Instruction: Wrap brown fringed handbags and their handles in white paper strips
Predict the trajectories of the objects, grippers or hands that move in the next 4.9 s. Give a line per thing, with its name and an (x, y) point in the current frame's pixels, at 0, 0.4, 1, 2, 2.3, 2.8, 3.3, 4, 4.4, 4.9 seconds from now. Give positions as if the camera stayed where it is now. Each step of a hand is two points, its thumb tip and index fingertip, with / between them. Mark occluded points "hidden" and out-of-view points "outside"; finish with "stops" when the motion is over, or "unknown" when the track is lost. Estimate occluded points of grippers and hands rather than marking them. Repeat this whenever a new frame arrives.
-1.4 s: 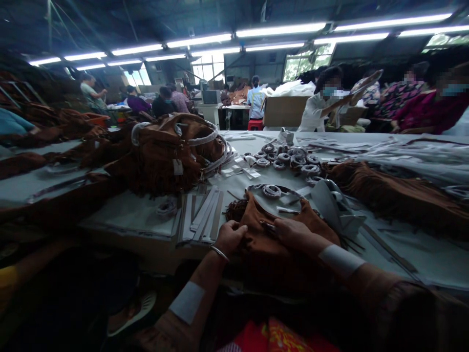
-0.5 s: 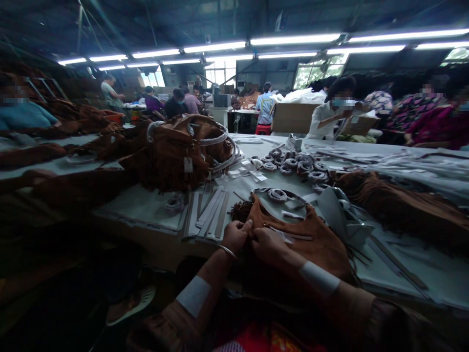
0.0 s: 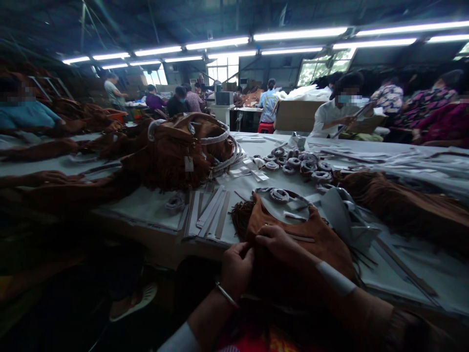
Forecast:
brown fringed suede handbag: (295, 254) (298, 250) (298, 250) (298, 250) (296, 249) (293, 251) (292, 250) (292, 248) (288, 248) (288, 245)
left hand: (254, 249)/(255, 248) (264, 239)/(260, 245) (263, 241)/(259, 245) (259, 244)/(265, 237) (262, 246)/(261, 245) (250, 256)/(251, 251) (249, 246)/(251, 243) (267, 256)/(262, 252) (252, 236)/(254, 239) (247, 234)/(255, 230)
right hand: (256, 239)/(258, 244) (260, 239)/(260, 245) (259, 261)/(262, 247) (265, 248)/(271, 257) (265, 253)/(269, 260) (255, 261)/(260, 248) (258, 250)/(260, 259) (261, 251)/(264, 255) (321, 271)/(311, 256) (317, 249)/(320, 261)

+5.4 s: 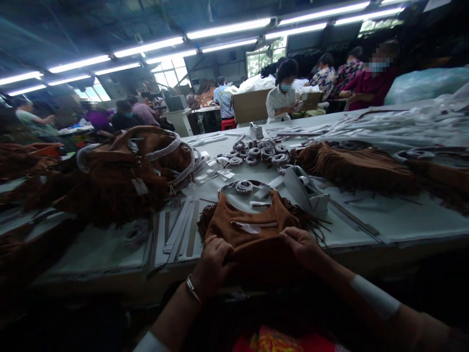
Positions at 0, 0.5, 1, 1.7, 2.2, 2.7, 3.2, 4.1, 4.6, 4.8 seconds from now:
left hand: (239, 262)/(233, 255) (237, 258)/(234, 258) (251, 256)/(254, 245) (279, 274)/(266, 259) (277, 263)/(262, 259) (280, 264)/(262, 259) (256, 272)/(253, 256) (258, 268)/(253, 272) stops
right hand: (280, 234)/(287, 246) (266, 249)/(266, 251) (260, 236)/(260, 240) (275, 244)/(269, 237) (287, 238)/(283, 235) (288, 257)/(292, 258) (291, 248)/(295, 260) (283, 244)/(284, 255) (274, 256)/(270, 249) (269, 270)/(266, 266)

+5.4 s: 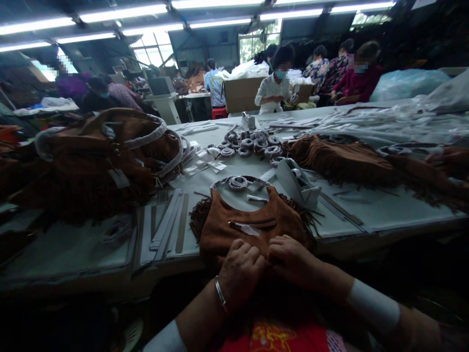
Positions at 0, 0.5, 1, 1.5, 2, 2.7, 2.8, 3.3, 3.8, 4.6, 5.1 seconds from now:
brown fringed suede handbag: (253, 242) (253, 242) (254, 244) (253, 242) (254, 244) (256, 244) (256, 243) (256, 241) (257, 238) (249, 224) (251, 221)
left hand: (266, 267)/(260, 267) (266, 264)/(259, 268) (263, 262)/(256, 263) (262, 262)/(256, 265) (267, 267)/(256, 267) (230, 266)/(225, 257) (229, 262)/(225, 256) (244, 266)/(241, 254) (244, 237)/(239, 238) (241, 228)/(230, 223) (238, 228)/(236, 229)
right hand: (267, 265)/(271, 264) (278, 247)/(271, 243) (285, 260)/(291, 264) (296, 261)/(294, 254) (285, 268)/(276, 254) (278, 250)/(282, 255) (281, 248)/(284, 252) (281, 245)/(280, 246) (279, 236)/(286, 240) (264, 220)/(268, 218) (270, 221)/(271, 225)

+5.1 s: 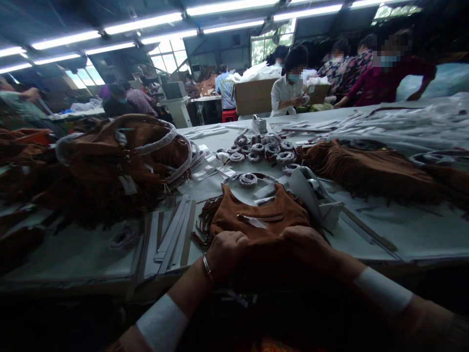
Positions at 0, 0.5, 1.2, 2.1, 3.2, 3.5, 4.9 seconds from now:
left hand: (249, 247)/(245, 247) (253, 234)/(247, 234) (252, 237)/(244, 235) (226, 241)/(226, 236) (218, 250)/(224, 236) (226, 248)/(224, 242) (270, 239)/(261, 239)
right hand: (285, 242)/(286, 246) (280, 234)/(284, 235) (265, 224)/(267, 227) (255, 233)/(261, 239) (257, 246)/(268, 248) (257, 245)/(266, 246) (319, 246)/(298, 231)

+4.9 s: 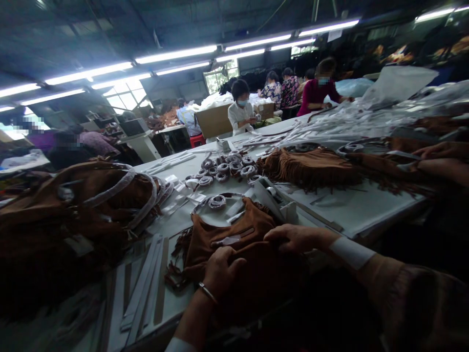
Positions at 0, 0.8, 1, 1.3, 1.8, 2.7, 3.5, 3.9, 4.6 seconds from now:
left hand: (242, 258)/(235, 260) (236, 254)/(234, 260) (237, 255)/(234, 260) (237, 254)/(231, 257) (271, 260)/(259, 251) (267, 261)/(263, 262) (266, 263)/(264, 250) (266, 261)/(264, 258) (267, 264)/(266, 251)
right hand: (284, 250)/(265, 241) (271, 248)/(260, 240) (258, 253)/(256, 246) (251, 246)/(257, 245) (272, 221)/(273, 224) (266, 225)/(266, 221) (268, 241)/(264, 240) (269, 239)/(261, 238) (269, 247)/(261, 245)

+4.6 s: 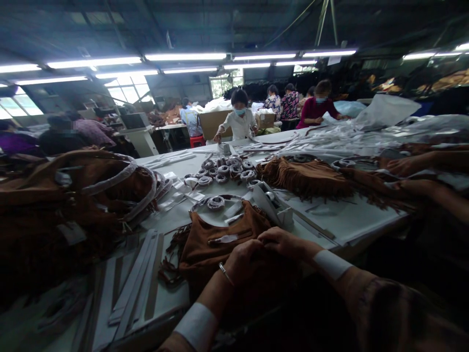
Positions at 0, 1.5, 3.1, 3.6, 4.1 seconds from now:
left hand: (264, 263)/(264, 251) (239, 263)/(231, 259) (220, 281)/(209, 282) (241, 284)/(233, 272) (234, 283)/(231, 269)
right hand: (266, 248)/(258, 246) (248, 239)/(255, 245) (237, 272)/(241, 267) unknown

